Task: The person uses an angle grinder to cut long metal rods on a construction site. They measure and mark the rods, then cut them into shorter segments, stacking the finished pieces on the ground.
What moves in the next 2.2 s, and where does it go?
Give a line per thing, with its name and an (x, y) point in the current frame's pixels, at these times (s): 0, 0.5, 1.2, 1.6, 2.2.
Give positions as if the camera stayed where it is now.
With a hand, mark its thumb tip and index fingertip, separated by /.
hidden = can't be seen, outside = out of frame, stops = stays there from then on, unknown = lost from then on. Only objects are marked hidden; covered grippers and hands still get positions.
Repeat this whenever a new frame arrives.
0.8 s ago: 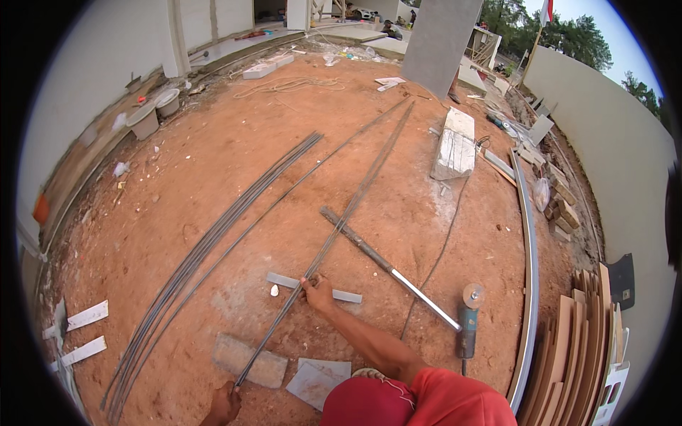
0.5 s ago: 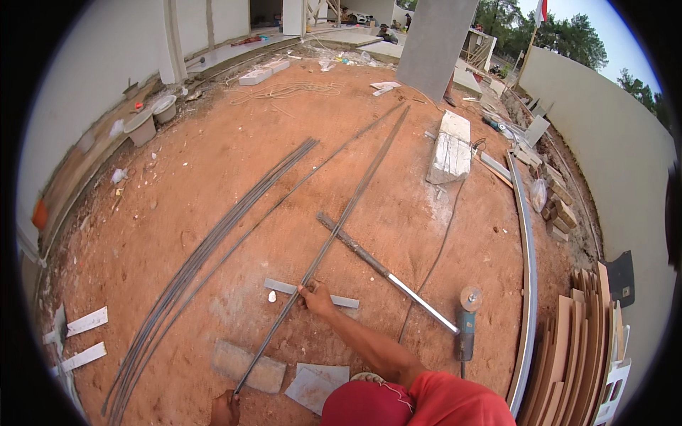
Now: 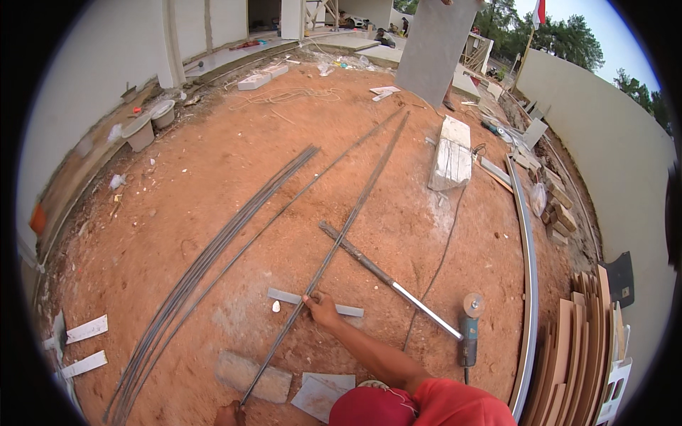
right hand: (300, 297)/(302, 303) (347, 340)/(354, 336) (549, 411)/(543, 420) (591, 354)/(585, 364) (543, 180)/(545, 192)

